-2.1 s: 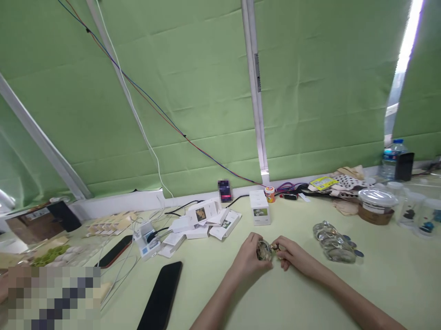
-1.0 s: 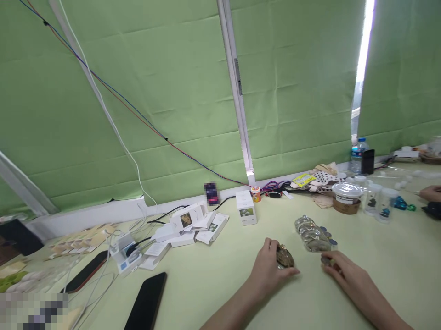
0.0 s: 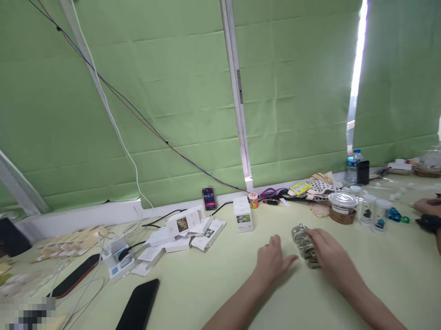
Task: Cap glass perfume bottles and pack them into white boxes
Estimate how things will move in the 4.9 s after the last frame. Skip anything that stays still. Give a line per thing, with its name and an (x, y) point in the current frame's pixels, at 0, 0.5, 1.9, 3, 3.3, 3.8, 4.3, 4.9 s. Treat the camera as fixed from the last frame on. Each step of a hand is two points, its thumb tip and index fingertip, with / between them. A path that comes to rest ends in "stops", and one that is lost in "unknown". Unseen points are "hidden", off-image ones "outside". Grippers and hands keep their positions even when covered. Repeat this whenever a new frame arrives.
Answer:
white box with green picture: (244, 220) (242, 222) (245, 258) (214, 263) (214, 263) (214, 263) (214, 263) (219, 262)
round glass perfume bottle: hidden hidden hidden (247, 264) (250, 267) (253, 260) (272, 241) (274, 241)
gold bottle cap: hidden hidden hidden (259, 261) (262, 264) (271, 251) (279, 245) (287, 238)
left hand: (297, 257)/(281, 243) (233, 251)/(234, 243) (250, 270)/(243, 245) (255, 283)/(251, 249) (256, 289)/(255, 252) (263, 280)/(251, 249) (270, 249)/(270, 231) (233, 282)/(233, 240)
right hand: (312, 243)/(300, 234) (243, 220)/(241, 219) (255, 253)/(256, 258) (262, 262)/(257, 265) (267, 264)/(260, 265) (271, 255)/(268, 253) (273, 235)/(275, 234) (251, 247)/(246, 250)

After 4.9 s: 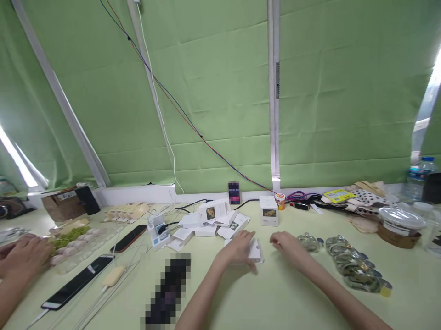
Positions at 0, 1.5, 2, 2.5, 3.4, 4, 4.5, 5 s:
white box with green picture: (245, 251) (212, 233) (193, 247) (202, 246) stops
white box with yellow-brown picture: (269, 215) (269, 215) (267, 217) (270, 240) (264, 261) (239, 237) (241, 240) (236, 240)
left hand: (258, 273)/(258, 234) (205, 225)/(213, 221) (204, 234)/(191, 226) (259, 253)/(255, 226) (269, 290)/(266, 248) (231, 223)/(237, 225) (232, 226)/(242, 230) (224, 225)/(236, 227)
right hand: (278, 245)/(272, 246) (227, 241)/(225, 245) (264, 210)/(265, 205) (277, 235)/(270, 232) (272, 259)/(266, 263) (273, 256)/(265, 252) (254, 244)/(250, 244) (248, 243)/(241, 240)

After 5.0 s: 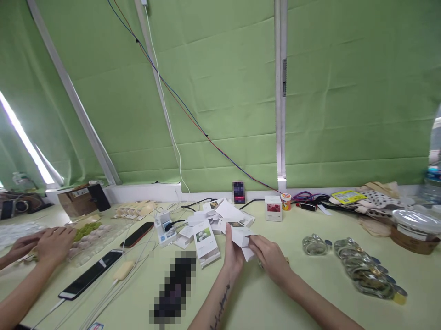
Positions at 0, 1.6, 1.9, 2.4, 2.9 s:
white box with yellow-brown picture: (241, 238) hidden (210, 222) stops
round glass perfume bottle: (264, 261) (264, 261) (264, 261) (271, 259) (284, 258)
right hand: (254, 242)/(246, 239) (220, 227)/(212, 218) (256, 232)/(253, 238) (282, 264)/(278, 265) (300, 266)/(297, 264)

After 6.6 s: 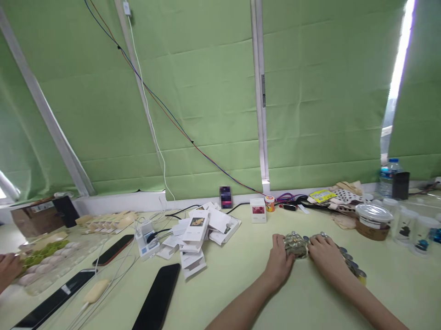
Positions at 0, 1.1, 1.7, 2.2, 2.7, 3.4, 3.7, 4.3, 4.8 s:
white box with red picture: (258, 211) (257, 212) (258, 245) (257, 245) (256, 253) (223, 235) (232, 237) (227, 240) (203, 211)
white cardboard insert: hidden hidden hidden hidden hidden (251, 260) (242, 265) (242, 265) (250, 261)
left hand: (291, 257)/(289, 241) (257, 221)/(254, 216) (264, 264)/(258, 234) (258, 260)/(255, 236) (255, 260)/(257, 238) (224, 231)/(222, 225) (228, 225)/(237, 229) (217, 225)/(226, 225) (199, 210)/(192, 205)
right hand: (315, 248)/(311, 252) (282, 228)/(277, 233) (263, 243)/(256, 237) (267, 241)/(263, 229) (260, 252)/(261, 255) (260, 251)/(261, 248) (245, 255)/(240, 241) (240, 260)/(238, 263) (264, 253)/(263, 261)

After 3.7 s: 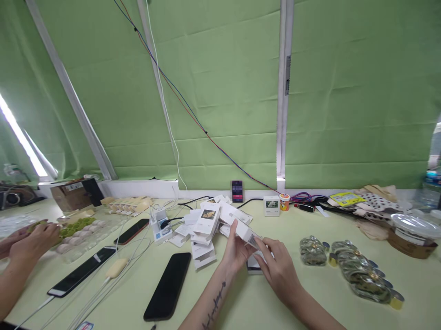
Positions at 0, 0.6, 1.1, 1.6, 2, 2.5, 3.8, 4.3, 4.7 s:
white box with red picture: (245, 235) (239, 237) (215, 204) (211, 201) stops
white cardboard insert: (254, 265) (254, 265) (261, 260) (262, 253) (259, 251) (206, 194) (194, 217) stops
round glass perfume bottle with pink label: hidden hidden hidden (257, 256) (255, 257) (262, 265) (262, 258) (263, 262) (309, 278)
gold bottle cap: hidden hidden hidden (270, 255) (268, 260) (275, 268) (272, 257) (282, 268) (329, 281)
left hand: (240, 220)/(249, 226) (228, 220)/(238, 220) (210, 202)/(204, 196) (253, 240)/(258, 236) (250, 234)/(255, 234) (209, 208)/(206, 201) (266, 274)/(266, 244) (265, 269)/(257, 252) (296, 280)/(294, 269)
right hand: (258, 254)/(253, 239) (252, 259)/(250, 261) (277, 254)/(274, 261) (276, 253)/(266, 249) (271, 263)/(267, 263) (279, 272)/(274, 271) (273, 261)/(269, 259) (285, 272)/(281, 271) (335, 286)/(325, 283)

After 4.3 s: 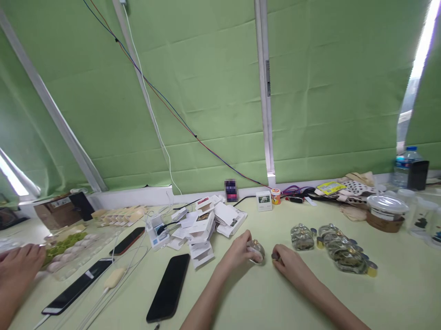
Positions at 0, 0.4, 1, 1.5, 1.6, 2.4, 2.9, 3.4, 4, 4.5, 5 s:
round glass perfume bottle with pink label: (256, 251) (296, 259) (308, 249) (304, 249) stops
gold bottle cap: (276, 257) (318, 263) hidden hidden hidden (324, 252) stops
white box with dark green picture: (264, 200) (264, 200) (264, 200) (262, 198) (263, 200) (257, 242) (259, 242) (261, 251) (260, 263) (258, 264) (254, 266)
left hand: (260, 260)/(252, 245) (289, 266)/(287, 257) (296, 239)/(286, 223) (262, 197)/(259, 194) (262, 205)/(258, 203) (261, 258)/(257, 233) (262, 258)/(256, 232) (254, 263)/(260, 238) (257, 283)/(256, 251) (255, 284)/(261, 250) (248, 287)/(258, 249)
right hand: (279, 260)/(275, 260) (323, 267)/(315, 266) (329, 244)/(320, 246) (308, 244)/(295, 239) (294, 243)/(284, 242) (265, 247)/(259, 235) (273, 238)/(272, 227) (267, 247)/(268, 251) (274, 258)/(273, 260) (271, 254)/(272, 256) (274, 255)/(273, 256)

